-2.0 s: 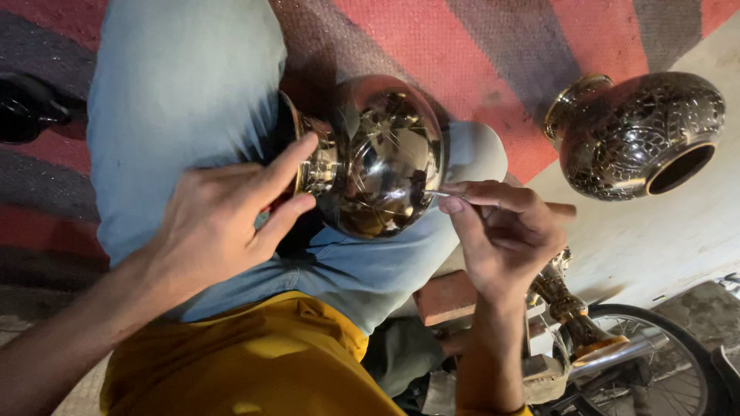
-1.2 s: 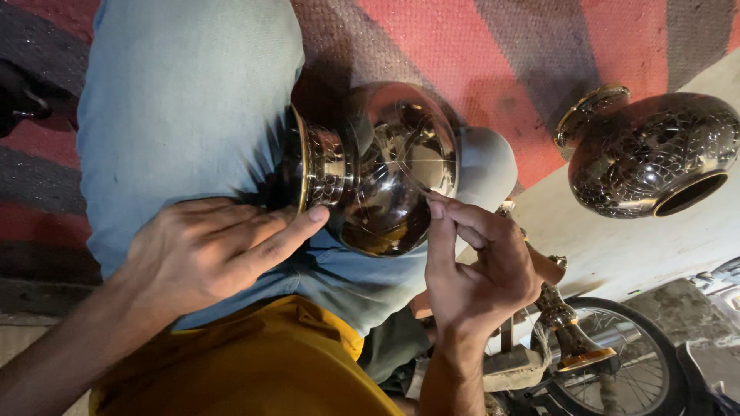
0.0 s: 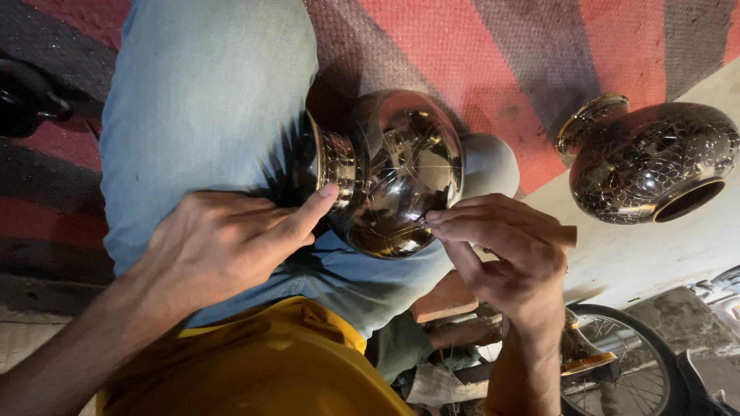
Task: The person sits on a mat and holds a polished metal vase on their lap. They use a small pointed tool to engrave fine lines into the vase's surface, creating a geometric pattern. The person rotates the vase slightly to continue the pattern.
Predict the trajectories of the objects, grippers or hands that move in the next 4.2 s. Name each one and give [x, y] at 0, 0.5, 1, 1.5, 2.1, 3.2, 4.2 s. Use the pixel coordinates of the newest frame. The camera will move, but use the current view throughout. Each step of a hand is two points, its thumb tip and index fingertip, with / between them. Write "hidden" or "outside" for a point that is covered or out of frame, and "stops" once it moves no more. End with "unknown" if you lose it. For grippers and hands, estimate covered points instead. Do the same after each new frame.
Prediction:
pointed engraving tool with wooden handle: [497, 228] [511, 222] [495, 226] [492, 228] [497, 222] [499, 220] [489, 219]
left hand: [301, 234]/[328, 186] [283, 222]/[331, 190] [290, 225]/[333, 210] [290, 226]/[338, 215] [297, 234]/[316, 232] [289, 225]/[298, 236] [292, 237]/[314, 233]
right hand: [435, 229]/[439, 226] [458, 212]/[473, 203] [449, 203]/[466, 199] [443, 211]/[454, 206] [444, 212]/[454, 207] [444, 219]/[450, 211] [437, 199]/[450, 194]

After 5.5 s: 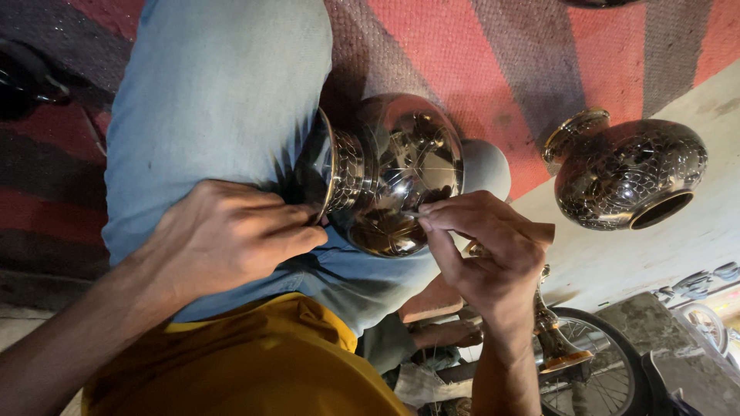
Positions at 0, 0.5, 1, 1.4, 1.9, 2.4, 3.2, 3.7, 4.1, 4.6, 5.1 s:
pointed engraving tool with wooden handle: [479, 223] [478, 220] [487, 215] [474, 217] [474, 215] [469, 220] [464, 220] [462, 221] [490, 219] [507, 243] [494, 231]
left hand: [298, 233]/[316, 234] [296, 233]/[316, 231] [294, 234]/[321, 229] [295, 234]/[304, 230] [294, 236]/[305, 230] [293, 239]/[308, 232] [291, 234]/[305, 232] [295, 227]/[300, 229] [287, 236]/[301, 227] [332, 205]/[287, 212] [309, 226]/[268, 228]
right hand: [426, 218]/[430, 214] [419, 232]/[423, 229] [439, 213]/[451, 204] [432, 198]/[444, 191] [429, 194]/[441, 186] [420, 205]/[427, 199] [421, 211]/[424, 203] [413, 220]/[415, 217] [453, 220]/[462, 208] [476, 229]/[485, 226] [454, 211]/[473, 211]

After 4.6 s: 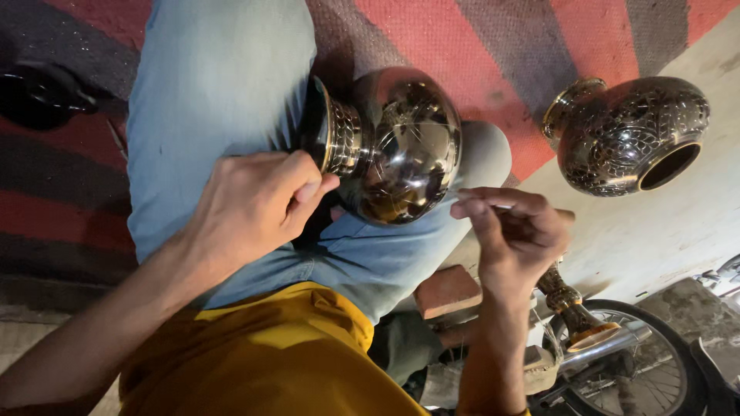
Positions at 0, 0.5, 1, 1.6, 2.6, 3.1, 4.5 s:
pointed engraving tool with wooden handle: [509, 209] [493, 197] [491, 199] [490, 193] [506, 186] [492, 194] [490, 193]
left hand: [335, 186]/[293, 194] [315, 209]/[277, 212] [310, 214]/[284, 216] [316, 213]/[285, 217] [312, 215]/[284, 215] [312, 217]/[284, 221] [315, 216]/[284, 221]
right hand: [477, 200]/[485, 196] [453, 183]/[470, 180] [451, 181]/[469, 180] [442, 192]/[453, 185] [465, 179]/[483, 169] [447, 177]/[464, 174] [439, 189]/[449, 183]

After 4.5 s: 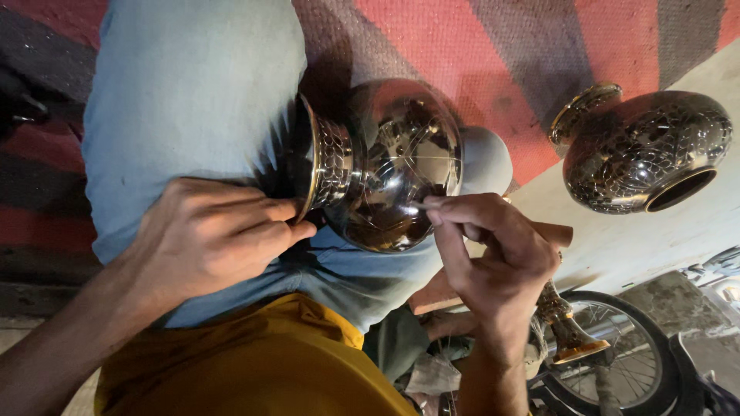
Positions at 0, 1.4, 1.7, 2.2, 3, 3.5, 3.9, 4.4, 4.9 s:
pointed engraving tool with wooden handle: [490, 221] [488, 216] [485, 211] [494, 199] [486, 218] stops
left hand: [301, 235]/[267, 240] [295, 229]/[255, 240] [294, 231]/[259, 237] [296, 230]/[270, 232] [299, 231]/[264, 241] [301, 231]/[275, 236] [304, 233]/[275, 236] [304, 236]/[276, 241] [305, 234]/[287, 237]
right hand: [436, 210]/[447, 207] [429, 215]/[436, 212] [423, 221]/[429, 220] [444, 213]/[451, 206] [442, 192]/[463, 190] [439, 194]/[457, 190] [435, 197]/[448, 196] [427, 195]/[437, 195] [427, 209]/[432, 207]

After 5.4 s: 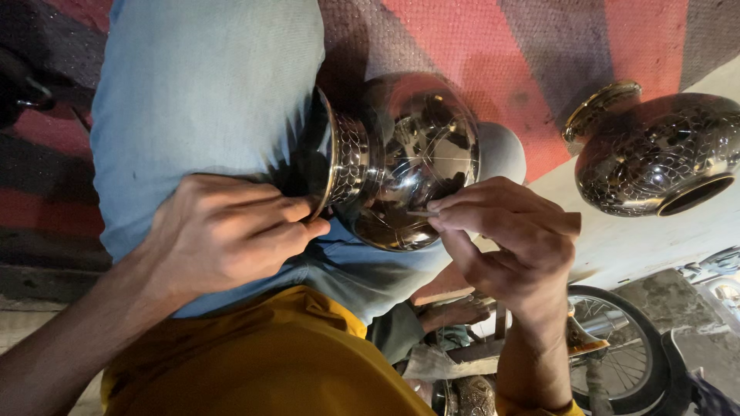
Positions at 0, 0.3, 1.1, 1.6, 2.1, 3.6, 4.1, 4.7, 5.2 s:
polished dark metal vase with gold rim: [401, 161] [401, 160] [401, 160] [401, 160] [402, 160] [398, 161] [399, 163] [391, 160] [369, 180]
pointed engraving tool with wooden handle: [494, 218] [491, 215] [505, 212] [495, 213] [491, 209] [480, 206] [514, 213] [439, 255] [461, 239]
left hand: [316, 229]/[294, 232] [315, 232]/[281, 235] [312, 230]/[302, 230] [320, 223]/[294, 234] [325, 215]/[295, 229] [323, 220]/[285, 231] [318, 218]/[263, 227] [294, 163]/[281, 164] [378, 255]/[374, 239]
right hand: [430, 219]/[438, 217] [433, 224]/[439, 220] [452, 205]/[466, 191] [448, 183]/[468, 180] [443, 190]/[455, 185] [427, 203]/[427, 194] [464, 216]/[473, 203] [417, 235]/[432, 250] [446, 218]/[455, 235]

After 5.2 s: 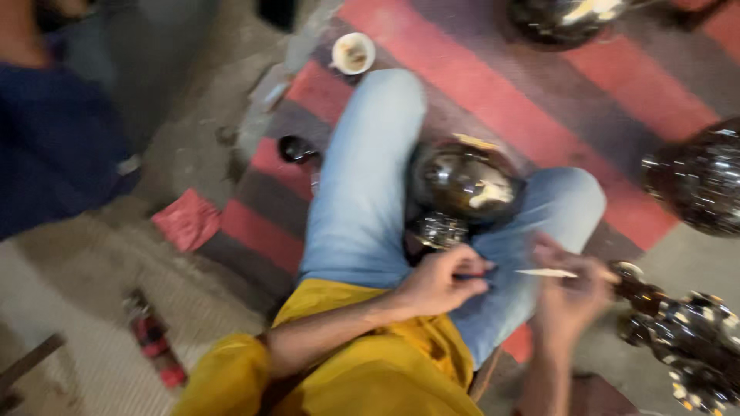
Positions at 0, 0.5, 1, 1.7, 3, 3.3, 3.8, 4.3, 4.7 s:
pointed engraving tool with wooden handle: [564, 274] [573, 301] [573, 281] [574, 250] [526, 214] [528, 228] [581, 246] [537, 229] [542, 228]
left hand: [481, 283]/[476, 268] [309, 213]/[304, 199] [323, 238]/[331, 211] [309, 196]/[322, 169] [433, 223]/[486, 148] [426, 242]/[475, 161] [426, 248]/[467, 162] [420, 243]/[446, 169] [422, 243]/[447, 171]
right hand: [543, 253]/[556, 268] [563, 284]/[569, 281] [492, 319]/[501, 309] [562, 256]/[558, 247] [528, 217]/[520, 223] [527, 239]/[530, 238] [596, 249]/[591, 237] [514, 224]/[522, 219] [498, 229]/[500, 222]

